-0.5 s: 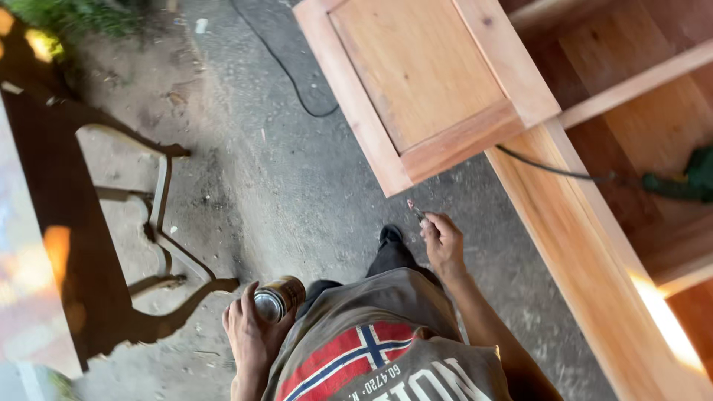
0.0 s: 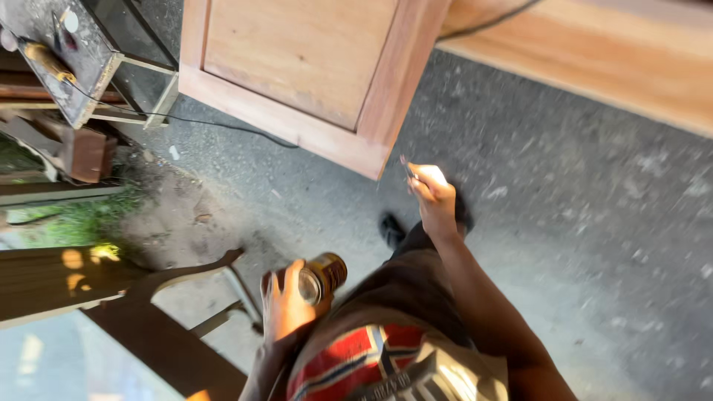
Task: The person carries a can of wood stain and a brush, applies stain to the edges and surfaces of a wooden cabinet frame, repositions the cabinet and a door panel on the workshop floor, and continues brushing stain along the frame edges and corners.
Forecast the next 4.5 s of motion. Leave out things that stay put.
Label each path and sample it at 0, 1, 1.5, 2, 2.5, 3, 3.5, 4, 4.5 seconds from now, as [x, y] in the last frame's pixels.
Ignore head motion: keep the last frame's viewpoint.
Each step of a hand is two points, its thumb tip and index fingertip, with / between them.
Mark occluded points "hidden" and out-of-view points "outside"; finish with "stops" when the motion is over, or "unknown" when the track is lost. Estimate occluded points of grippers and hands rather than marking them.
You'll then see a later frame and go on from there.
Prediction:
small brown and gold tin can: [321, 277] [298, 276] [295, 275] [297, 272] [304, 260] [325, 242] [292, 270] [218, 280] [172, 243]
small metal putty knife: [408, 169] [397, 163] [399, 162] [395, 160] [395, 157] [436, 38] [436, 121] [318, 110] [216, 91]
left hand: [327, 297]/[298, 261] [302, 295]/[283, 259] [298, 294]/[279, 258] [298, 291]/[280, 255] [308, 277]/[285, 239] [336, 266]/[297, 227] [307, 277]/[264, 257] [231, 283]/[195, 270] [181, 240]/[146, 235]
right hand: [410, 179]/[408, 166] [391, 167]/[394, 147] [402, 170]/[395, 155] [404, 171]/[395, 153] [398, 171]/[393, 159] [437, 54]/[432, 36] [442, 131]/[438, 125] [326, 124]/[325, 110] [214, 90]/[212, 79]

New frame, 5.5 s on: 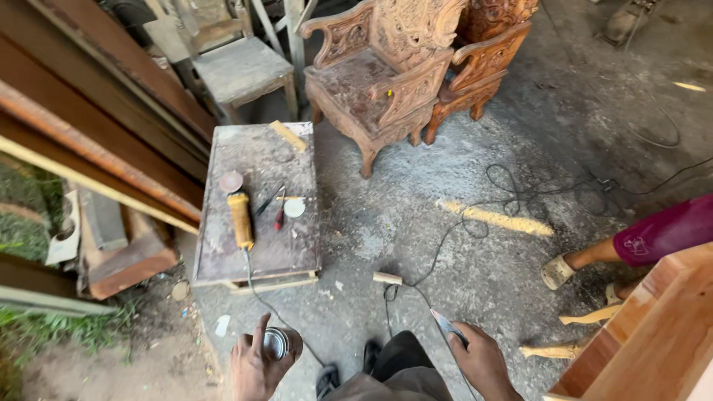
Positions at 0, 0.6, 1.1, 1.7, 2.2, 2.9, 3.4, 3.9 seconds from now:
small brown and gold tin can: [280, 344] [336, 229] [368, 117] [396, 61] [396, 37] [389, 23] [403, 31] [472, 15]
small metal putty knife: [447, 325] [454, 226] [468, 149] [491, 50] outside outside outside [494, 58]
left hand: [298, 350]/[267, 302] [348, 232]/[324, 206] [376, 121]/[362, 101] [407, 64]/[385, 48] [406, 38]/[384, 25] [397, 26]/[379, 11] [410, 34]/[395, 22] [473, 23]/[476, 4]
right hand: [452, 337]/[454, 323] [457, 230]/[459, 226] [467, 148]/[471, 146] [488, 48]/[491, 53] outside outside outside [492, 58]/[481, 63]

